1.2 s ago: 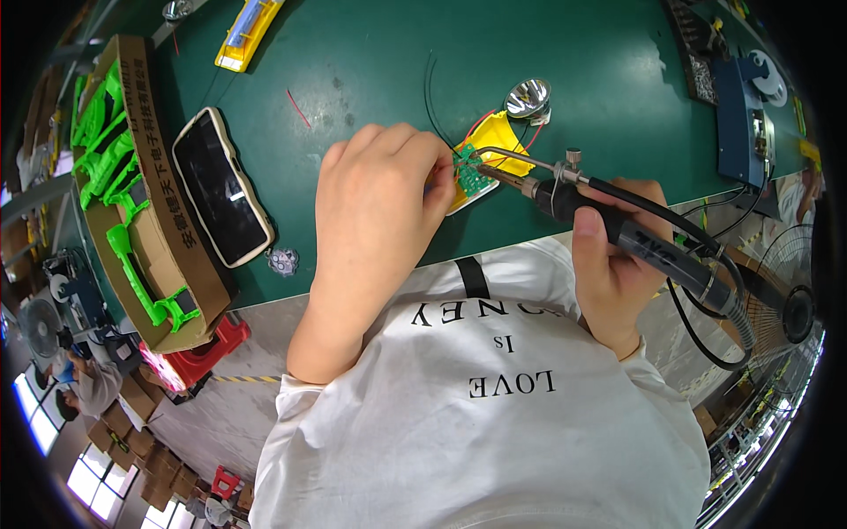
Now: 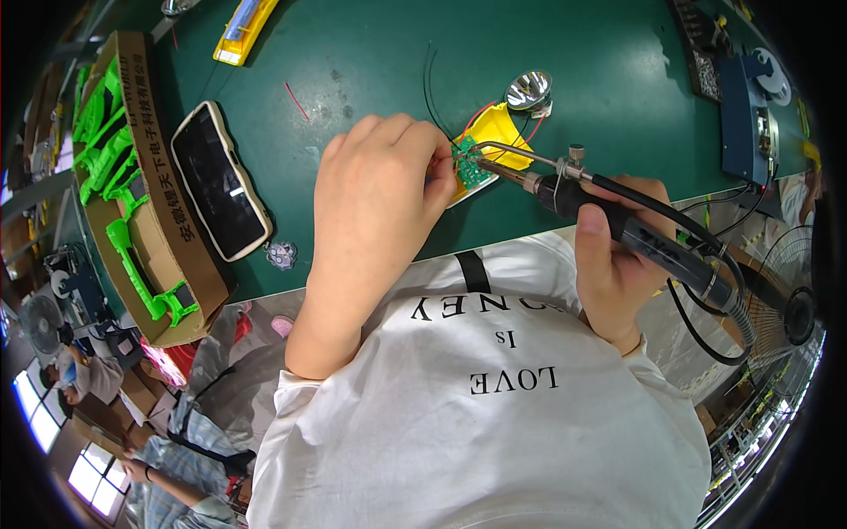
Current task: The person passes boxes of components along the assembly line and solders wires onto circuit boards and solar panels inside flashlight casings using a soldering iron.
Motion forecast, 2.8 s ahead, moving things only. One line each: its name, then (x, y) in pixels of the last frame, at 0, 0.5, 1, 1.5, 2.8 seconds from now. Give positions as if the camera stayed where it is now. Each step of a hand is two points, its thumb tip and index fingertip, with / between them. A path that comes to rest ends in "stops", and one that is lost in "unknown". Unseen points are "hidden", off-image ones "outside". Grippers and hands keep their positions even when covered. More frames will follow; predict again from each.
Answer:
black soldering iron with solder feeder: (602, 214) (602, 214) (607, 217) (620, 213) (634, 209)
right hand: (573, 212)/(593, 186) (572, 211)/(596, 183) (580, 213)/(605, 187) (610, 220)/(627, 192) (644, 213)/(648, 188)

